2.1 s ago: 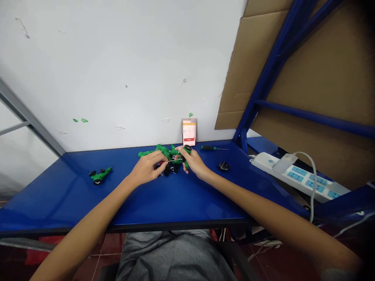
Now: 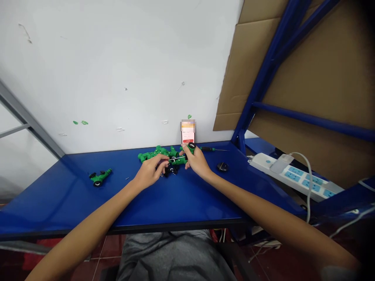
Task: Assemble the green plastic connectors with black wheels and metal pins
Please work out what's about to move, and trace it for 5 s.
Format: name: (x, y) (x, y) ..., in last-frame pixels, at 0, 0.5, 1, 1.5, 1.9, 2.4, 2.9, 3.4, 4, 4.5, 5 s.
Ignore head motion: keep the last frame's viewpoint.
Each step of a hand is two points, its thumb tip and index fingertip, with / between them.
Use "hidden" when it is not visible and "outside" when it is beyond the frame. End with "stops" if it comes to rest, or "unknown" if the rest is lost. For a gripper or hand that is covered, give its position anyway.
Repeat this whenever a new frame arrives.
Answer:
small screwdriver with red and black handle: (167, 160) (164, 163) (166, 161) (166, 159) (164, 161) (164, 163) (166, 166) (165, 167) stops
left hand: (166, 163)/(168, 161) (167, 160)/(164, 166) (167, 164)/(162, 162) (165, 160)/(162, 161) (164, 158)/(160, 164) (166, 161)/(164, 162) (171, 167)/(166, 160) (171, 167)/(163, 173) (171, 167)/(169, 169) stops
right hand: (183, 145)/(181, 148) (181, 147)/(180, 150) (183, 144)/(182, 150) (182, 144)/(181, 148) (180, 147)/(180, 151) (179, 147)/(179, 151) (178, 148)/(178, 151) (177, 151)/(177, 152) (176, 153)/(176, 153) stops

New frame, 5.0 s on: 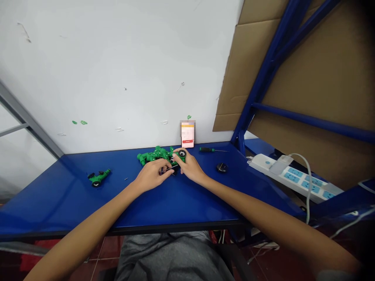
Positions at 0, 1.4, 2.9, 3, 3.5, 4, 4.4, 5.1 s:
small screwdriver with red and black handle: (166, 169) (165, 167) (163, 165) (163, 165) (162, 166) (160, 164) stops
left hand: (172, 169)/(169, 172) (170, 168)/(170, 168) (170, 167)/(168, 169) (168, 167)/(168, 166) (168, 164)/(167, 173) (163, 163)/(166, 165) (162, 165)/(165, 166) (160, 166)/(159, 170)
right hand: (173, 154)/(174, 154) (169, 158)/(171, 154) (171, 165)/(171, 151) stops

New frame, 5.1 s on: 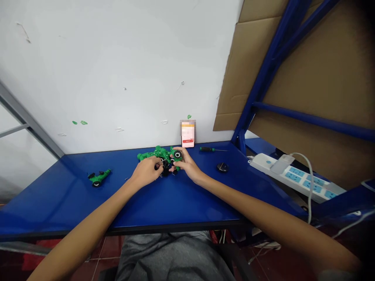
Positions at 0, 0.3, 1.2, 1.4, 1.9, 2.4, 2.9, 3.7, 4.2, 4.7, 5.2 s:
left hand: (160, 166)/(159, 170) (160, 167)/(159, 170) (169, 168)/(171, 161) (168, 168)/(170, 162) (167, 168)/(168, 161) (165, 162)/(163, 157) (164, 161)/(166, 156) (164, 164)/(166, 158) (164, 165)/(165, 159) (169, 167)/(167, 162) (168, 167)/(167, 164)
right hand: (173, 164)/(174, 150) (173, 164)/(174, 150) (171, 164)/(170, 154) (170, 165)/(170, 155) (170, 164)/(170, 154) (176, 157)/(176, 150) (177, 155)/(175, 149) (174, 158)/(171, 154) (174, 159)/(171, 153) (169, 163)/(169, 155) (168, 165)/(168, 156)

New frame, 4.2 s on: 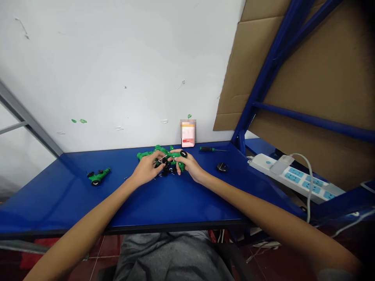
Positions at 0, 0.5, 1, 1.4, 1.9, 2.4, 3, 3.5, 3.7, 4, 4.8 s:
green toy car assembly with black wheels: (176, 159) (175, 160) (175, 161) (175, 160) (175, 159) (176, 158) (176, 157) (179, 157) (180, 157) (180, 156) (174, 152)
right hand: (174, 159)/(171, 153) (169, 163)/(169, 154) (167, 165)/(168, 156) (167, 164)/(169, 156) (168, 164)/(169, 155) (171, 162)/(171, 154) (174, 163)/(173, 153) (176, 158)/(176, 152) (180, 150)/(178, 150) (183, 145)/(179, 150) (174, 151)/(173, 149)

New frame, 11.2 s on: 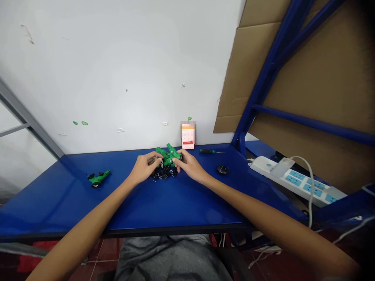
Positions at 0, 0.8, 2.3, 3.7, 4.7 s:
green toy car assembly with black wheels: (172, 156) (174, 159) (176, 160) (174, 169) (172, 171)
small screwdriver with red and black handle: (151, 161) (156, 165) (157, 167) hidden hidden
left hand: (162, 159)/(163, 160) (168, 166)/(163, 167) (172, 166)/(168, 176) (166, 168)/(168, 166) (166, 166)/(162, 171)
right hand: (172, 160)/(175, 157) (173, 159)/(175, 160) (174, 157)/(176, 156) (168, 171)/(169, 171) (167, 176)/(167, 171)

